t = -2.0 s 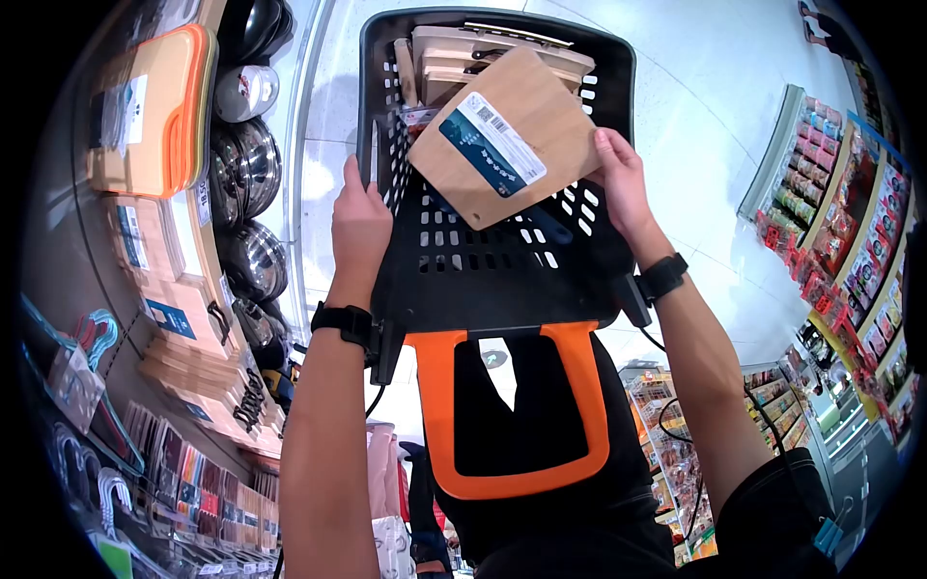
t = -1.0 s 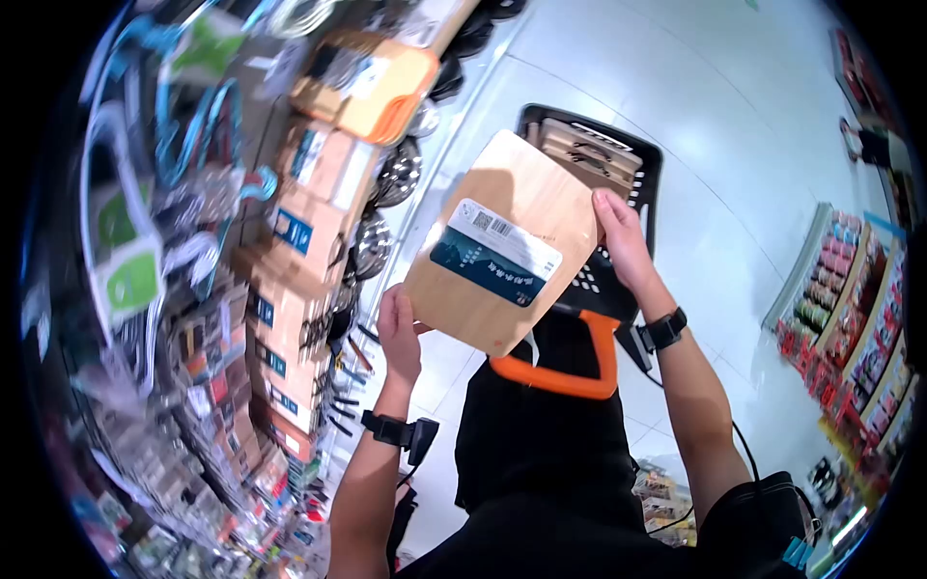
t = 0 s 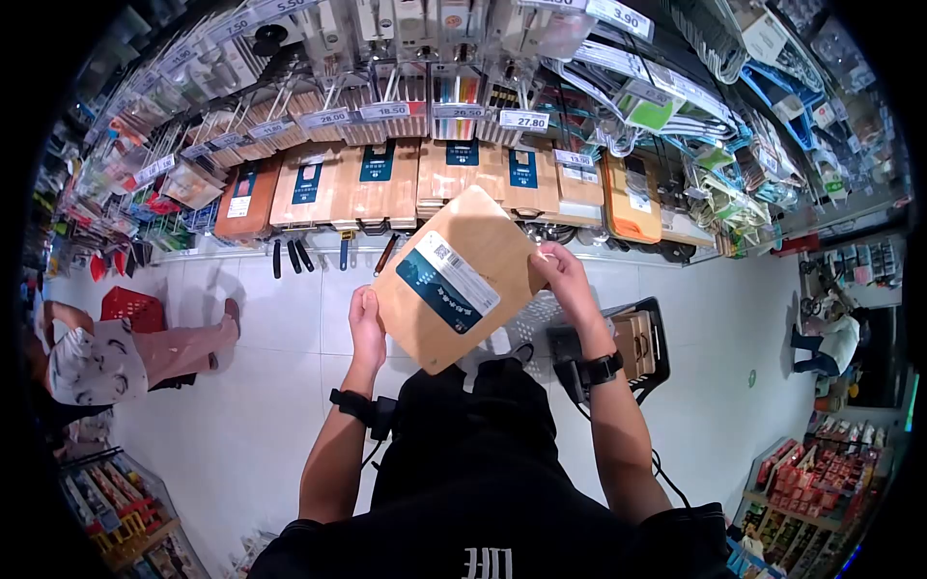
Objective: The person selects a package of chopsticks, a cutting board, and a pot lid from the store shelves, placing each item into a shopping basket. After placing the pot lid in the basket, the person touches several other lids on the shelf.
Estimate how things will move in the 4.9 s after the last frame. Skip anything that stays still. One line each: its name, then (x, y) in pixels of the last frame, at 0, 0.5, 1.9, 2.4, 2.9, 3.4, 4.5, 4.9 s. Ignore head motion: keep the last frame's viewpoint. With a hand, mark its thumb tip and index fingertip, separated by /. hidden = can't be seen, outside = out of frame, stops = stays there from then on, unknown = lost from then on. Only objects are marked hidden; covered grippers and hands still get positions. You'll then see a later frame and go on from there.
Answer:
bamboo cutting board with teal label: (459, 279) (441, 306) (473, 251) (444, 259) (457, 267) (486, 249) (559, 282) (601, 276)
left hand: (369, 292)/(378, 291) (401, 264)/(402, 258) (419, 268)/(425, 261) (449, 278)/(452, 264) (444, 311)/(451, 280) (481, 302)/(487, 269) (532, 278)/(532, 261) (584, 261)/(584, 249)
right hand: (533, 256)/(530, 258) (511, 271)/(530, 232) (508, 289)/(513, 267) (467, 337)/(467, 301) (504, 282)/(480, 296) (472, 327)/(500, 269) (572, 324)/(564, 320) (619, 303)/(615, 299)

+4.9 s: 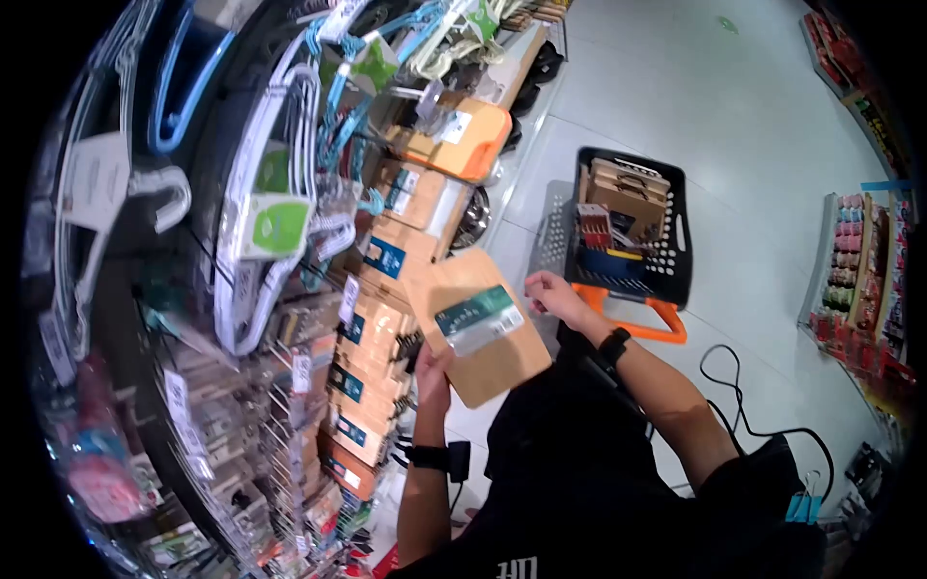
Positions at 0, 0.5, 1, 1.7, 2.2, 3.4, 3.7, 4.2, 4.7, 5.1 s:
bamboo cutting board with teal label: (478, 327) (471, 308) (468, 254) (490, 251) (457, 220) (409, 197) stops
left hand: (450, 349)/(443, 330) (446, 323)/(445, 310) (434, 263)/(449, 261) (429, 233)/(412, 221) (420, 238)/(405, 229) stops
right hand: (529, 291)/(526, 286) (502, 275)/(508, 267) (501, 271)/(496, 269) (519, 276)/(516, 278) (493, 240)/(491, 243) (441, 197)/(448, 193) (438, 217)/(444, 205) (448, 228)/(446, 215) (498, 298)/(498, 300) (491, 281)/(491, 282)

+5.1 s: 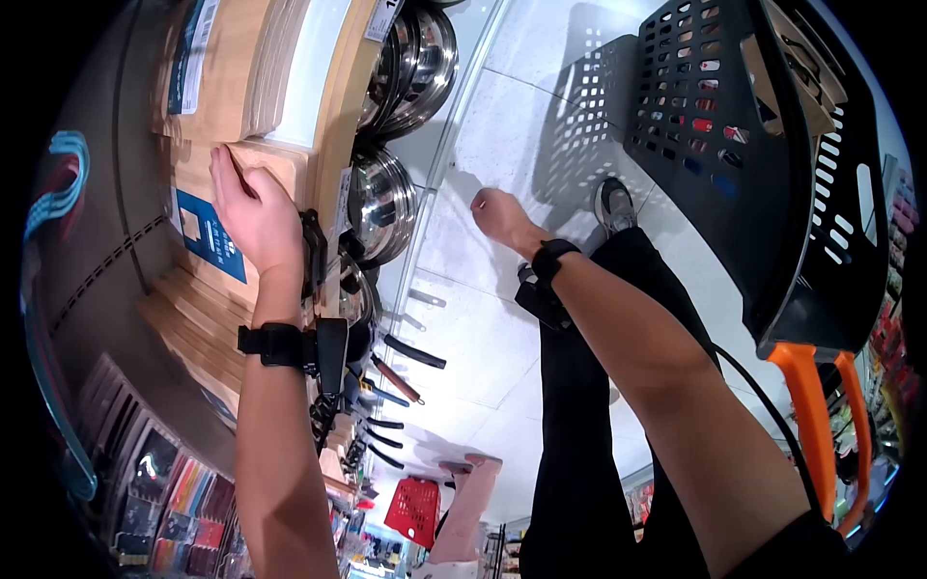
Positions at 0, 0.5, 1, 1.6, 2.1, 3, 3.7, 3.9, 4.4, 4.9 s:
left hand: (246, 167)/(223, 146) (504, 255)/(489, 220) (474, 206)/(478, 198) (374, 165)/(377, 156) (397, 166)/(398, 158) (441, 197)/(439, 180) (412, 262)/(406, 256) (419, 274)/(405, 261) (416, 258)/(409, 248) (357, 150)/(363, 152)
right hand: (478, 207)/(477, 207) (519, 268)/(517, 267) (480, 187)/(475, 188) (450, 57)/(444, 54) (454, 60)/(455, 58) (456, 126)/(458, 106) (452, 145)/(444, 133) (455, 198)/(423, 203) (448, 210)/(417, 216) (444, 125)/(438, 116)

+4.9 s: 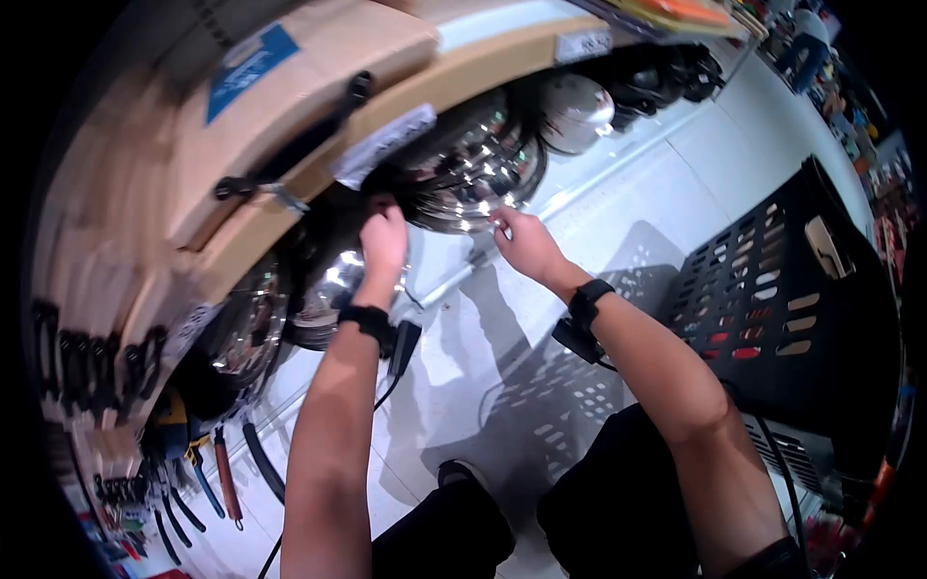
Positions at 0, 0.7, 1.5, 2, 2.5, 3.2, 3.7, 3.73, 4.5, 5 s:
domed stainless steel pot lid: (456, 142) (453, 145) (468, 153) (466, 143) (473, 139) (479, 163) (466, 154) (467, 151) (467, 145) (462, 144)
left hand: (391, 202)/(390, 214) (404, 184)/(405, 173) (423, 193)/(418, 179) (400, 178)/(413, 169) (416, 178)/(420, 164) (425, 214)/(423, 216) (431, 198)/(417, 204) (432, 197)/(419, 203) (434, 184)/(444, 201) (427, 182)/(439, 188)
right hand: (497, 230)/(496, 220) (508, 131)/(522, 132) (532, 164)/(523, 158) (527, 146)/(506, 143) (531, 137)/(514, 141) (547, 167)/(538, 167) (525, 155)/(508, 156) (525, 155)/(508, 154) (532, 141)/(529, 147) (548, 174)/(548, 172)

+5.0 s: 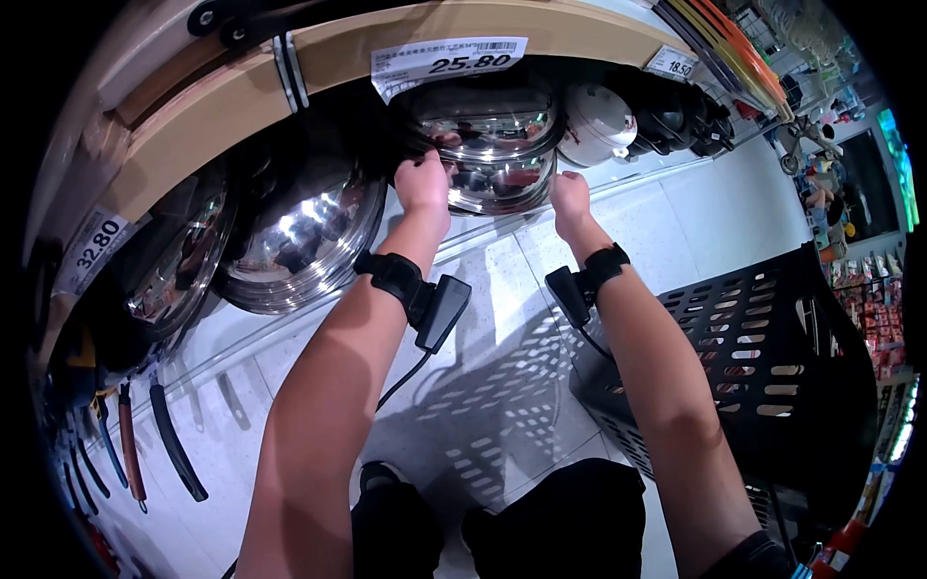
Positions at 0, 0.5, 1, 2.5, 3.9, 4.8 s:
large stainless steel pot lid with sticker: (174, 249) (174, 249) (174, 249) (163, 275) (285, 175) (268, 204)
left hand: (431, 144)/(440, 155) (434, 142)/(433, 145) (432, 144)/(443, 140) (282, 232)/(293, 229) (211, 285)/(209, 272) (205, 271)/(208, 267)
right hand: (554, 178)/(552, 175) (528, 180)/(511, 169) (526, 167)/(512, 160) (233, 189)/(240, 176) (401, 110)/(378, 105) (370, 189)/(359, 185)

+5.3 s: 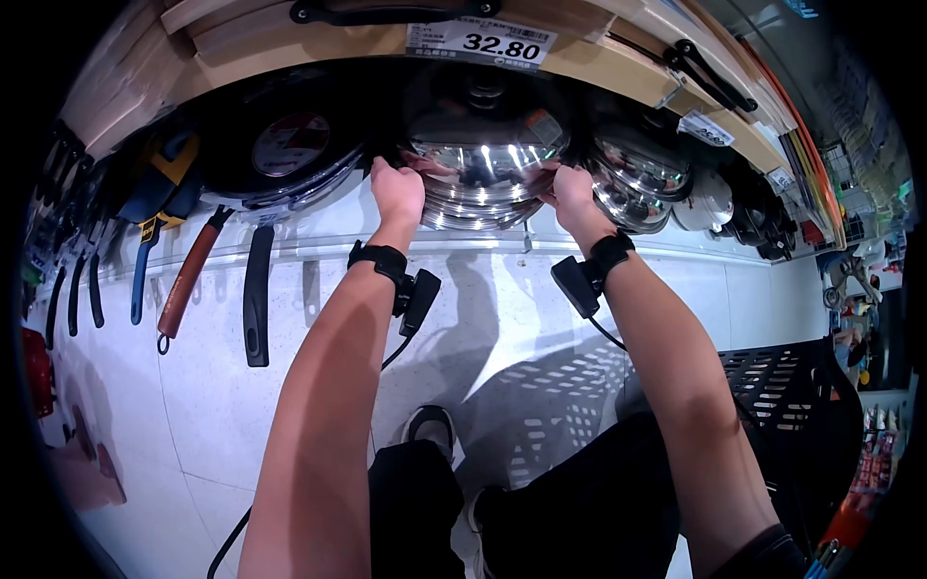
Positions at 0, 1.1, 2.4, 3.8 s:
left hand: (399, 169)/(375, 155) (549, 211)/(563, 199) (573, 210)/(583, 197) (273, 271)/(206, 210)
right hand: (558, 174)/(546, 163) (584, 220)/(576, 224) (649, 186)/(625, 186) (379, 266)/(378, 274)

